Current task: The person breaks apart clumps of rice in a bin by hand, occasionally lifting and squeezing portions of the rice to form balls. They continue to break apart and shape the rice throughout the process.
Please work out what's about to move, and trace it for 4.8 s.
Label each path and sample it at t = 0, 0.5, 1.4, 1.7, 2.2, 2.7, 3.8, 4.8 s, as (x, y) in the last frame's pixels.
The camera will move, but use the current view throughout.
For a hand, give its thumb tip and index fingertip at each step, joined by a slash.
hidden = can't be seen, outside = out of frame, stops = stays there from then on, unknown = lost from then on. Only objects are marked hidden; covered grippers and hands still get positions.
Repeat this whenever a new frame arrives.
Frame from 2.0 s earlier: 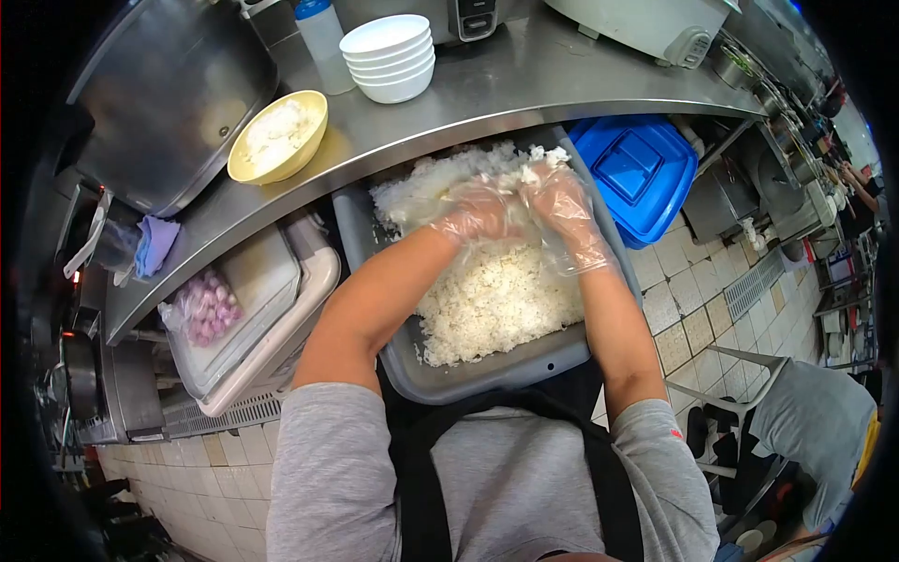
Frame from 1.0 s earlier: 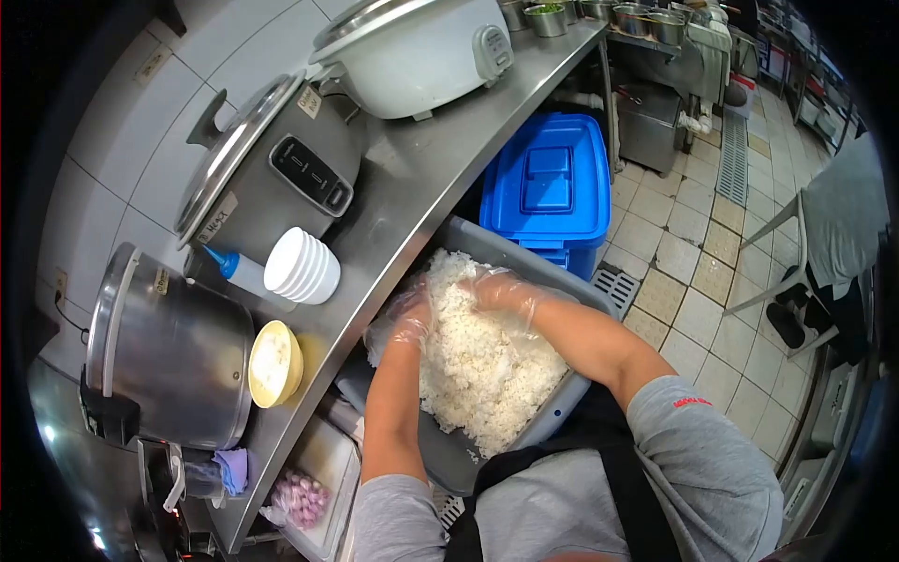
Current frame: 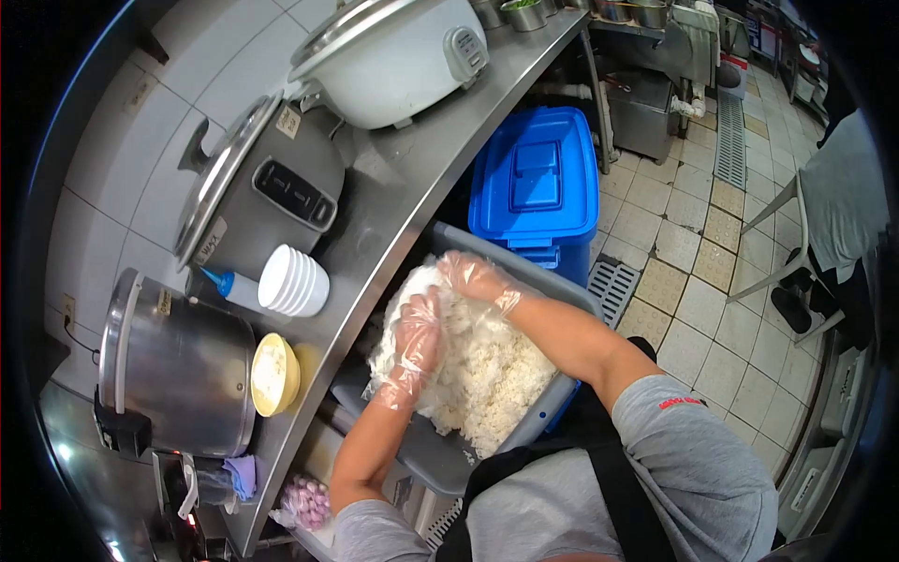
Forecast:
cooked white rice: (475, 358) (473, 365) (472, 372) (471, 371) (471, 368) (470, 362) (468, 386) (466, 375)
left hand: (433, 330)/(430, 291) (412, 317)/(402, 320) (456, 361)/(425, 328) (444, 351)/(426, 337) (413, 302)/(403, 292) (415, 287)/(406, 270) (425, 284)/(438, 290) (397, 278)/(429, 283)
right hand: (445, 275)/(451, 272) (440, 277)/(441, 276) (432, 314)/(463, 303) (445, 305)/(473, 291) (436, 313)/(467, 307) (437, 313)/(463, 311) (430, 332)/(415, 288) (423, 290)/(409, 280)

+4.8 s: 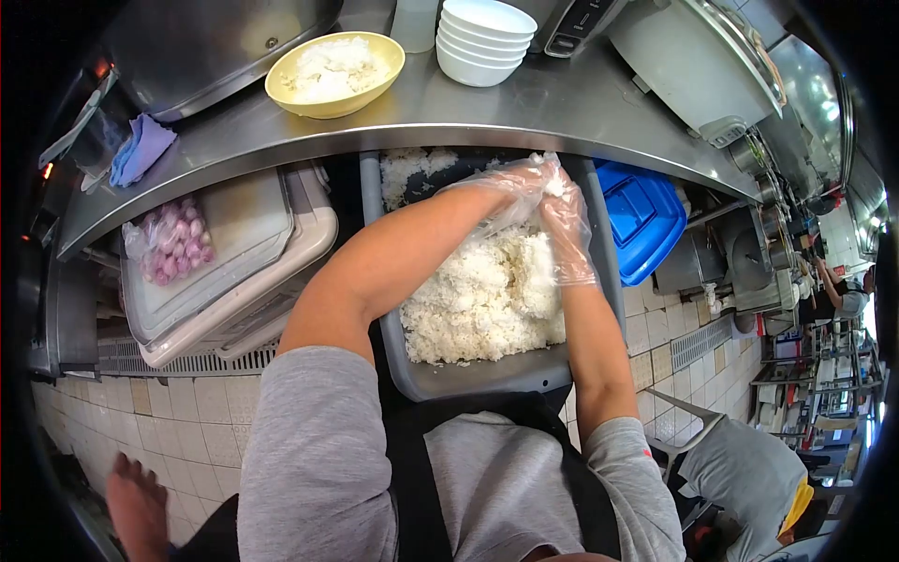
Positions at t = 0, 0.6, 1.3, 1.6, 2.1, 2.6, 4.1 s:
left hand: (554, 159)/(554, 190) (559, 177)/(561, 186) (550, 174)/(543, 183) (548, 182)/(536, 193) (553, 180)/(543, 195) (546, 177)/(533, 187) (520, 223)/(491, 218)
right hand: (542, 187)/(541, 165) (539, 191)/(539, 172) (551, 176)/(553, 174) (542, 177)/(542, 171) (543, 194)/(544, 176) (536, 196)/(540, 177) (553, 203)/(556, 200)

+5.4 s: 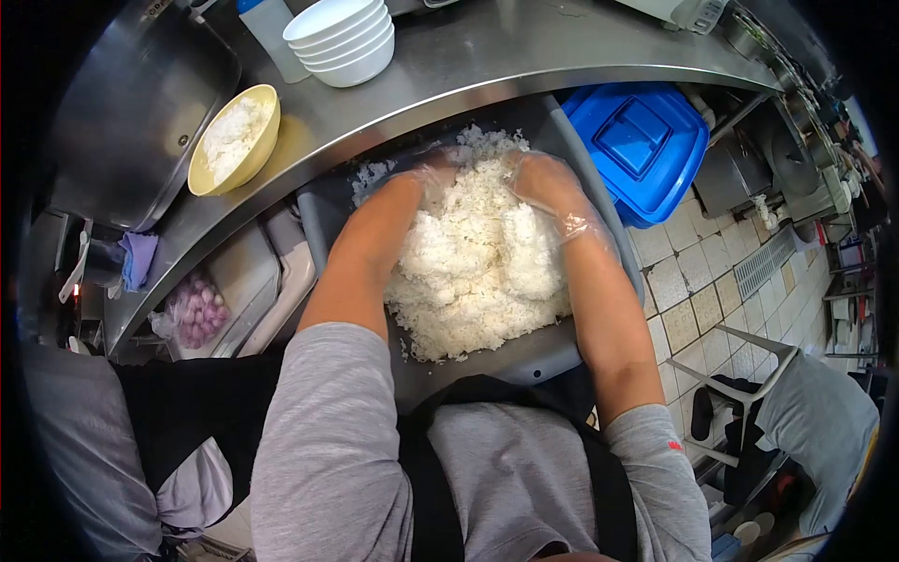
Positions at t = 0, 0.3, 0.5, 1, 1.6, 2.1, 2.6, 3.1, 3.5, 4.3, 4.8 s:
left hand: (474, 170)/(464, 164) (488, 136)/(490, 153) (503, 124)/(510, 156) (502, 119)/(501, 135) (488, 110)/(495, 130) (506, 128)/(507, 150) (490, 121)/(504, 141) (509, 132)/(502, 151) (498, 138)/(489, 146) (501, 124)/(500, 142) (493, 148)/(499, 155)
right hand: (519, 177)/(514, 165) (483, 188)/(505, 147) (481, 191)/(501, 142) (485, 142)/(490, 125) (471, 176)/(489, 111) (491, 144)/(496, 128) (506, 127)/(505, 114) (493, 154)/(492, 127) (506, 141)/(502, 130) (513, 118)/(516, 114) (470, 166)/(472, 135)

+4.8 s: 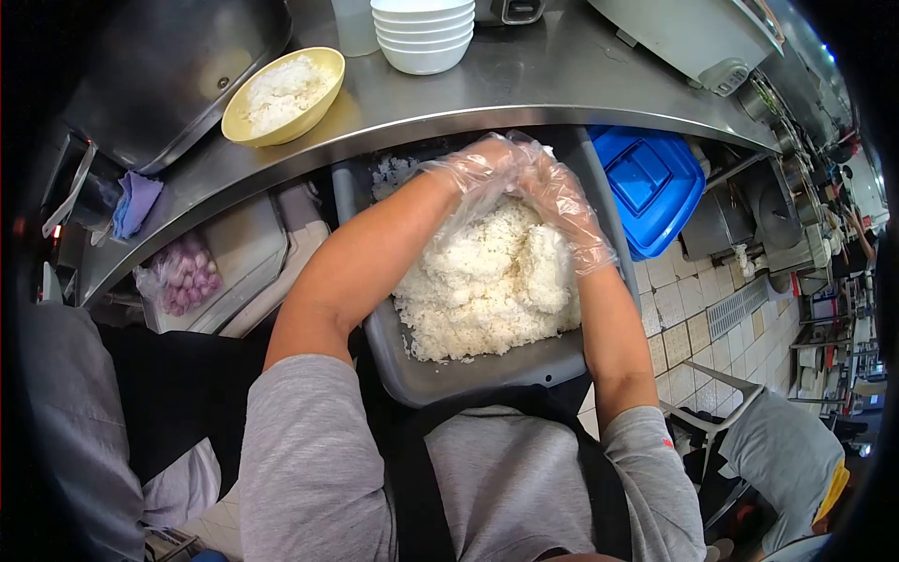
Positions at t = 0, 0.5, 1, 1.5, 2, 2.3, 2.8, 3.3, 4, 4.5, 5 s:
left hand: (539, 165)/(539, 173) (549, 158)/(544, 169) (449, 147)/(432, 125) (469, 198)/(463, 174) (517, 157)/(500, 152) (587, 151)/(558, 163) (541, 154)/(536, 154) (519, 131)/(533, 155) (543, 147)/(543, 164) (550, 154)/(558, 161) (553, 154)/(542, 160)
right hand: (511, 177)/(516, 150) (534, 156)/(539, 150) (546, 156)/(552, 138) (533, 172)/(538, 157) (522, 194)/(534, 165) (513, 185)/(535, 146) (531, 158)/(540, 141) (501, 184)/(527, 146) (545, 180)/(545, 161) (533, 160)/(532, 145) (550, 153)/(554, 139)

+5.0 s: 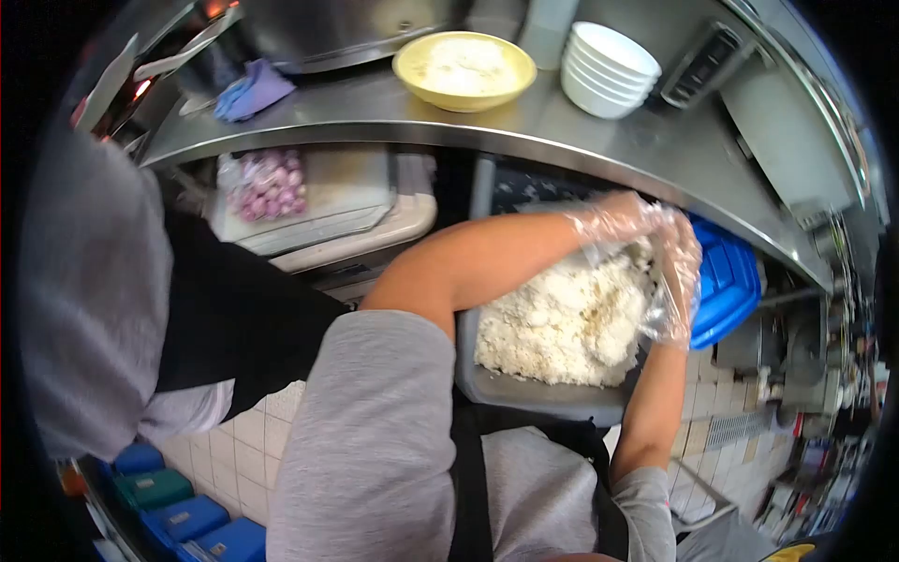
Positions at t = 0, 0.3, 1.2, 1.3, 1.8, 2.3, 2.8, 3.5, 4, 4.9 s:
cooked white rice: (562, 313) (568, 312) (590, 326) (584, 329) (582, 318) (585, 302) (585, 303) stops
left hand: (668, 230)/(653, 230) (622, 292)/(637, 277) (640, 323)/(662, 318) (630, 351)/(650, 354) (618, 319)/(644, 296) (654, 207)/(643, 227) (657, 250)/(670, 235) (627, 246)/(640, 227) (629, 275)/(660, 234) (639, 261)/(648, 221)
right hand: (661, 227)/(666, 215) (657, 239)/(658, 225) (675, 235)/(671, 227) (680, 235)/(672, 229) (677, 233)/(666, 227) (668, 235)/(649, 241) (643, 246)/(672, 207) (631, 248)/(660, 211) (646, 246)/(646, 214) (634, 254)/(650, 210)

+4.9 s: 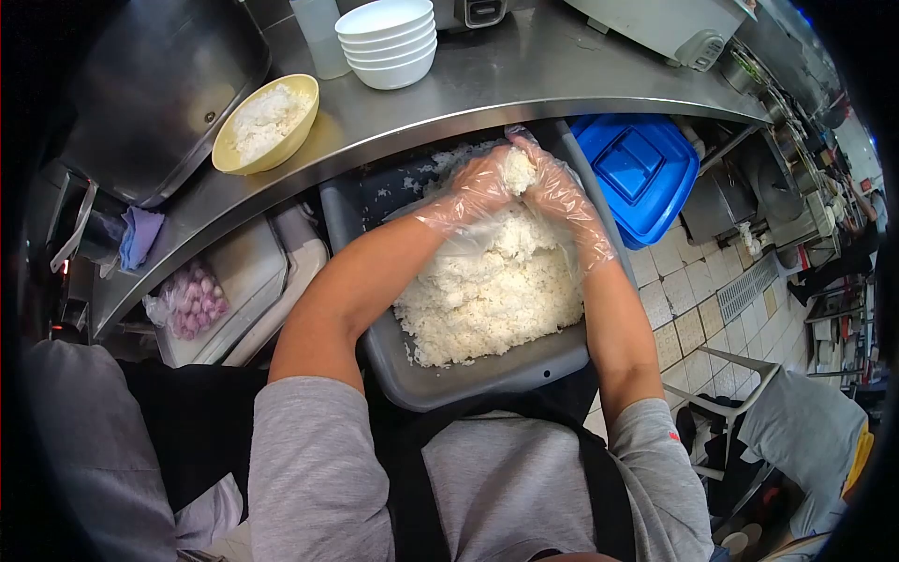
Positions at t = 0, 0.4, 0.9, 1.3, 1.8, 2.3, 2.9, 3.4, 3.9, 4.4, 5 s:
cooked white rice: (492, 270) (489, 268) (489, 269) (487, 272) (470, 285) stops
left hand: (525, 194)/(517, 151) (503, 207)/(492, 163) (478, 244)/(471, 224) (484, 175)/(484, 192) (534, 155)/(531, 167) (525, 143)/(524, 144) (531, 139)/(531, 152) (518, 134)/(526, 168) (523, 142)/(523, 168) (517, 129)/(535, 151) (525, 147)/(526, 168)
right hand: (520, 190)/(513, 139) (526, 194)/(515, 163) (531, 197)/(519, 167) (498, 185)/(503, 161) (497, 170)/(499, 158) (508, 164)/(508, 145) (494, 173)/(503, 143) (491, 192)/(498, 139) (506, 164)/(508, 147) (532, 156)/(526, 135) (506, 173)/(510, 156)

